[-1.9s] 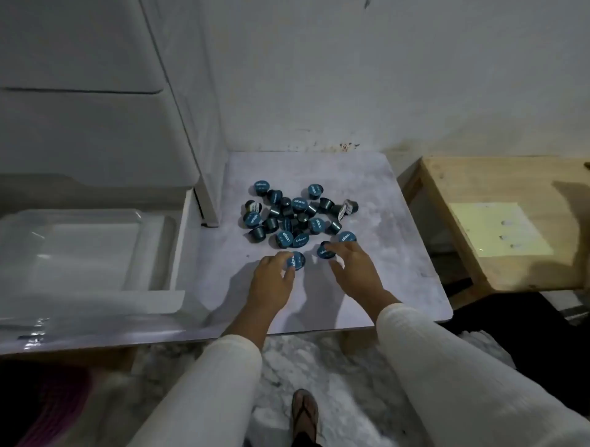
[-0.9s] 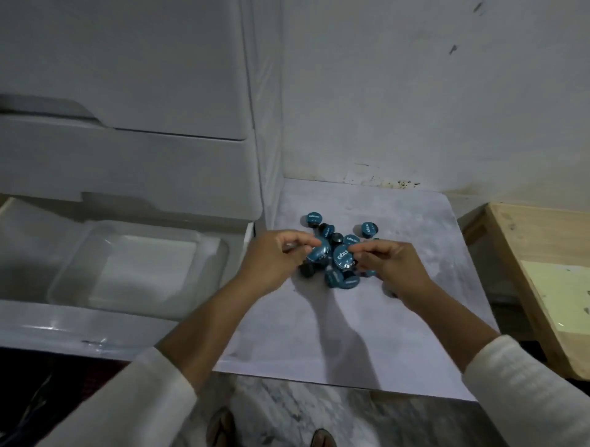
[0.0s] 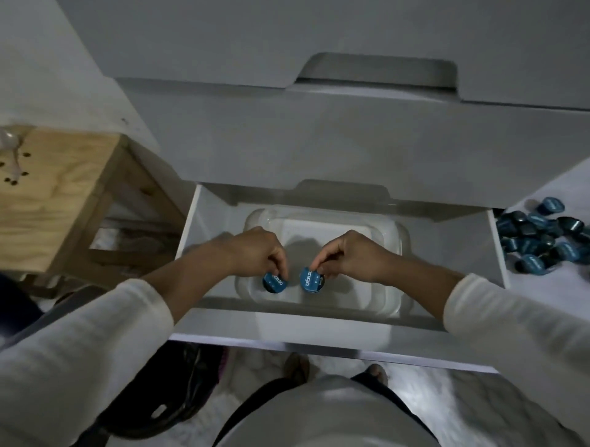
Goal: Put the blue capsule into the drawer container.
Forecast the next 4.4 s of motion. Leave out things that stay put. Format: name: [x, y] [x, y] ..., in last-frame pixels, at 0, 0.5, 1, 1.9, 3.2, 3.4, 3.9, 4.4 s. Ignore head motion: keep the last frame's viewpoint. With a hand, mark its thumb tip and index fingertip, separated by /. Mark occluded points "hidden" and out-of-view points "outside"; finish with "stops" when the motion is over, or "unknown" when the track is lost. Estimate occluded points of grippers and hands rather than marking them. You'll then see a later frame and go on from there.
blue coffee capsule: [312, 279] [302, 291] [293, 291] stops
blue coffee capsule: hidden hidden hidden hidden [534, 261] [536, 261] outside [447, 253]
blue coffee capsule: hidden hidden hidden hidden [545, 269] [548, 267] outside [510, 255]
left hand: [278, 267]/[288, 275] [272, 271]/[280, 280] [267, 274]/[278, 278] [396, 231]/[381, 189] [533, 268]/[530, 259] [531, 262]/[530, 257] outside [441, 237]/[460, 237]
right hand: [318, 269]/[310, 269] [311, 283]/[304, 280] [305, 283]/[297, 279] [411, 256]/[421, 224] [562, 273]/[552, 270] [568, 268]/[560, 263] outside [524, 243]/[527, 243]

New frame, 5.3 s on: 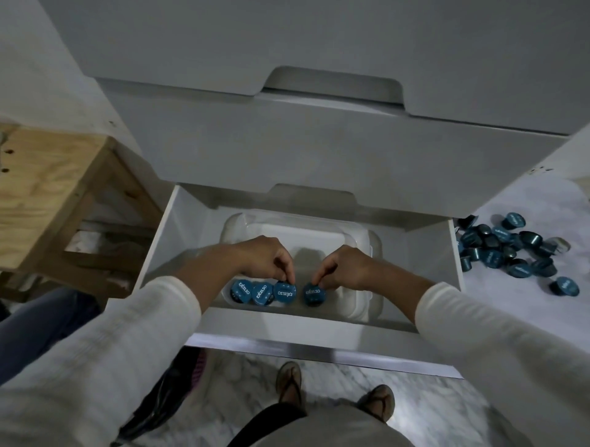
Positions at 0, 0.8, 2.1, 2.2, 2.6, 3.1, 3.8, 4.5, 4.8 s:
blue coffee capsule: [519, 268] [519, 268] [519, 268] [519, 268] [519, 268] [530, 255] [561, 245] [384, 269] [326, 285]
blue coffee capsule: [564, 287] [564, 287] [564, 287] [563, 287] [559, 286] [553, 289] [585, 271] [434, 267] [359, 283]
left hand: [285, 278]/[295, 283] [292, 260]/[293, 256] [559, 290]/[544, 266] [540, 293]/[530, 274] [528, 277]/[527, 262] [533, 257]/[527, 255] [553, 241]/[558, 236] [380, 259]/[391, 256] [321, 273]/[331, 273]
right hand: [320, 285]/[313, 280] [311, 270]/[308, 259] [568, 304]/[569, 283] [578, 302]/[573, 285] [580, 290]/[566, 280] [569, 293]/[559, 281] outside [447, 254]/[435, 253] [366, 272]/[354, 272]

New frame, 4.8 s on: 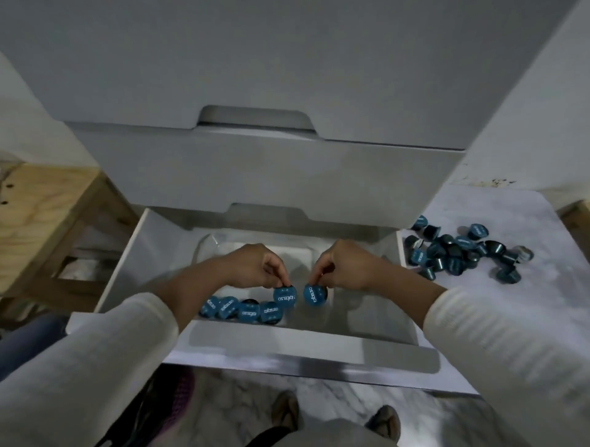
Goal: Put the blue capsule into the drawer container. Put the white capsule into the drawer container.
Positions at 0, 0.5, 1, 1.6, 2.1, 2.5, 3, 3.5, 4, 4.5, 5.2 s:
blue coffee capsule: [285, 296] [291, 308] [291, 314] stops
blue coffee capsule: [315, 293] [312, 304] [312, 315] stops
white-lidded coffee capsule: [425, 274] [425, 274] [425, 274] [425, 274] [425, 274] [425, 274] [432, 270] [442, 293] [443, 293] [463, 265] [234, 267]
white-lidded coffee capsule: [435, 264] [435, 264] [435, 264] [435, 264] [435, 264] [435, 264] [434, 261] [433, 258] [433, 258] [461, 234] [294, 263]
left hand: [279, 285]/[289, 285] [285, 297]/[293, 296] [288, 295]/[294, 290] [327, 248]/[317, 217] [460, 261]/[447, 230] [452, 272]/[436, 258] [431, 263]/[426, 264] [440, 276]/[432, 277] [438, 289]/[436, 281] [454, 257]/[467, 251] [228, 256]/[240, 258]
right hand: [320, 282]/[310, 282] [315, 291]/[305, 295] [301, 296]/[301, 292] [344, 259]/[350, 238] [454, 283]/[455, 260] [456, 269]/[444, 254] [441, 258]/[443, 266] [444, 260]/[443, 255] [450, 252]/[438, 249] [478, 229]/[477, 224] [304, 253]/[296, 253]

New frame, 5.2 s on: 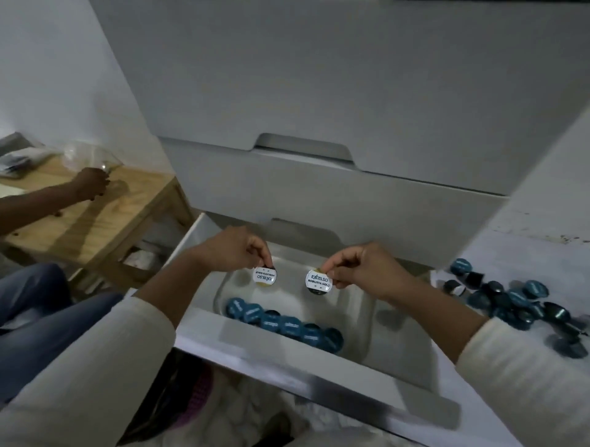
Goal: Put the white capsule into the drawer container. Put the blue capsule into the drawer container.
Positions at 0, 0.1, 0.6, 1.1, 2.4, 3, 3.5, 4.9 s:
white-lidded coffee capsule: [265, 276] [250, 279] [245, 289] stops
white-lidded coffee capsule: [319, 282] [297, 282] [274, 295] [262, 296] stops
blue coffee capsule: hidden hidden hidden hidden hidden hidden [458, 303] [358, 282]
blue coffee capsule: hidden hidden hidden hidden hidden [514, 317] [506, 315] [421, 289]
left hand: [261, 265]/[271, 268] [247, 267]/[257, 272] [244, 272]/[251, 278] [243, 275]/[249, 282] [354, 277]/[354, 244] [483, 299]/[478, 295] [456, 305]/[458, 296] [355, 266]/[370, 271]
right hand: [330, 274]/[322, 272] [308, 274]/[300, 272] [281, 290]/[279, 287] [270, 295]/[267, 288] [372, 292]/[387, 276] [524, 332]/[519, 315] [507, 313]/[500, 308] [434, 283]/[428, 277]

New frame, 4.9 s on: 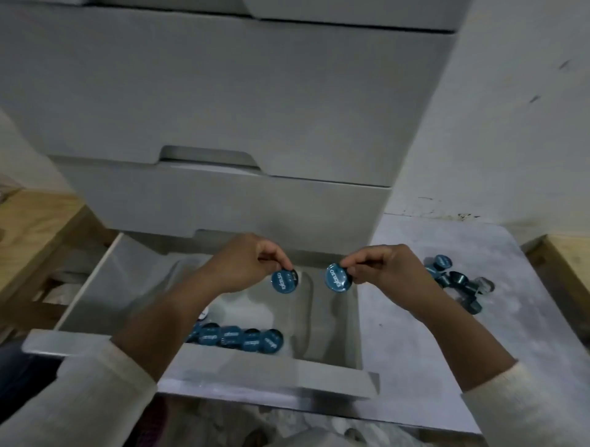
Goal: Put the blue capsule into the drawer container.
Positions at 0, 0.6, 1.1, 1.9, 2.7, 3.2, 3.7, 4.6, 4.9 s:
blue coffee capsule: [284, 281] [216, 305] [214, 313] hidden [216, 312] stops
blue coffee capsule: [338, 277] [250, 305] [236, 313] stops
blue coffee capsule: [400, 283] [400, 283] [400, 283] [400, 283] [400, 283] [400, 283] [405, 283] [432, 275] [418, 269]
blue coffee capsule: [471, 305] [471, 305] [471, 305] [471, 305] [471, 305] [471, 305] [465, 303] [450, 284] [440, 269]
left hand: [281, 265]/[294, 268] [216, 292]/[225, 296] [213, 300]/[221, 302] [221, 273]/[220, 249] [420, 297]/[412, 266] [407, 291]/[404, 273] [400, 284]/[402, 279] [421, 269]/[430, 266] [405, 263]/[421, 259]
right hand: [349, 271]/[341, 266] [256, 296]/[250, 294] [244, 307]/[240, 302] [237, 287]/[245, 259] [433, 321]/[441, 297] [475, 310]/[471, 299] [467, 302]/[463, 300] [468, 284]/[461, 277] [457, 267]/[451, 261]

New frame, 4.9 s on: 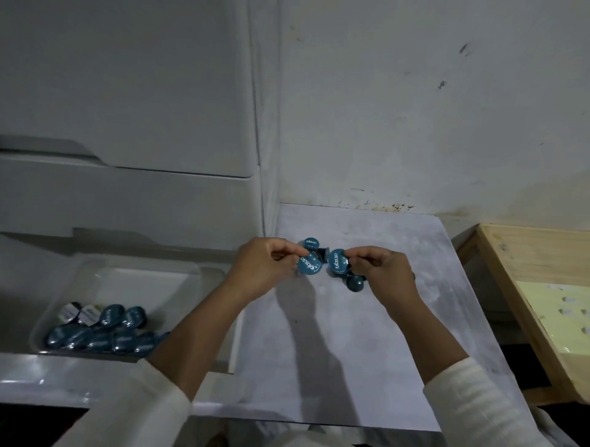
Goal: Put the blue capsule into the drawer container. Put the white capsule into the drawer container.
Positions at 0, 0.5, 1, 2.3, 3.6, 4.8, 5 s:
blue coffee capsule: [309, 264] [143, 277] [145, 312] [151, 320] stops
blue coffee capsule: [338, 262] [183, 283] [168, 309] [172, 320] stops
left hand: [296, 257]/[308, 253] [134, 268]/[144, 267] [139, 302]/[150, 305] [143, 289]/[155, 271] [301, 269]/[306, 260] [306, 257]/[309, 251] [304, 256]/[307, 254]
right hand: [354, 260]/[346, 254] [194, 275]/[182, 273] [171, 298]/[165, 297] [154, 300]/[166, 278] [342, 266]/[332, 253] [330, 251]/[320, 249] [334, 244]/[327, 241]

